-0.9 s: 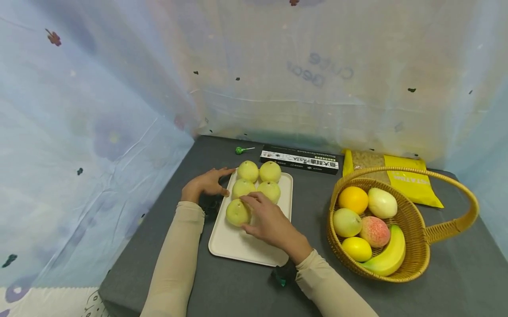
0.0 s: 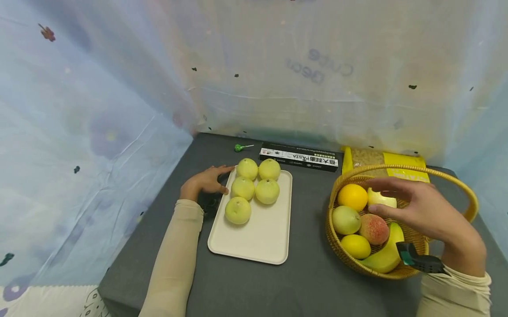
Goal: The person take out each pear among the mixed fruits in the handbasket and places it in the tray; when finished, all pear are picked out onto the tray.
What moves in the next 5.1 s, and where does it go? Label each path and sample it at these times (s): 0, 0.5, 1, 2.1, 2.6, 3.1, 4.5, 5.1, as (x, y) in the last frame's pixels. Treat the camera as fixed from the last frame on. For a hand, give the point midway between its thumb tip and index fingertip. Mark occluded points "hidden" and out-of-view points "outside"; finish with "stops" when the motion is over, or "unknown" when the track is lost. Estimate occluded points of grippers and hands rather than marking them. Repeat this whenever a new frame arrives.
pale yellow-green pear: (381, 200) (381, 200) (381, 203) (383, 208) (336, 213) (291, 209) (264, 212) (264, 213)
right hand: (365, 196) (383, 192) (372, 200) (374, 204) (328, 212) (283, 211) (260, 213) (286, 224)

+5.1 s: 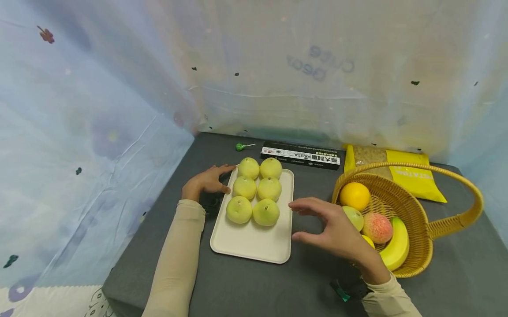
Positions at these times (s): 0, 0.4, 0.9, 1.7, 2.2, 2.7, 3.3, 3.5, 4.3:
pale yellow-green pear: (350, 218) (350, 218) (350, 218) (348, 221) (352, 217) (328, 219) (271, 231) (261, 234) (250, 239)
right hand: (288, 223) (331, 222) (344, 219) (337, 220) (343, 216) (320, 219) (264, 232) (255, 235) (244, 242)

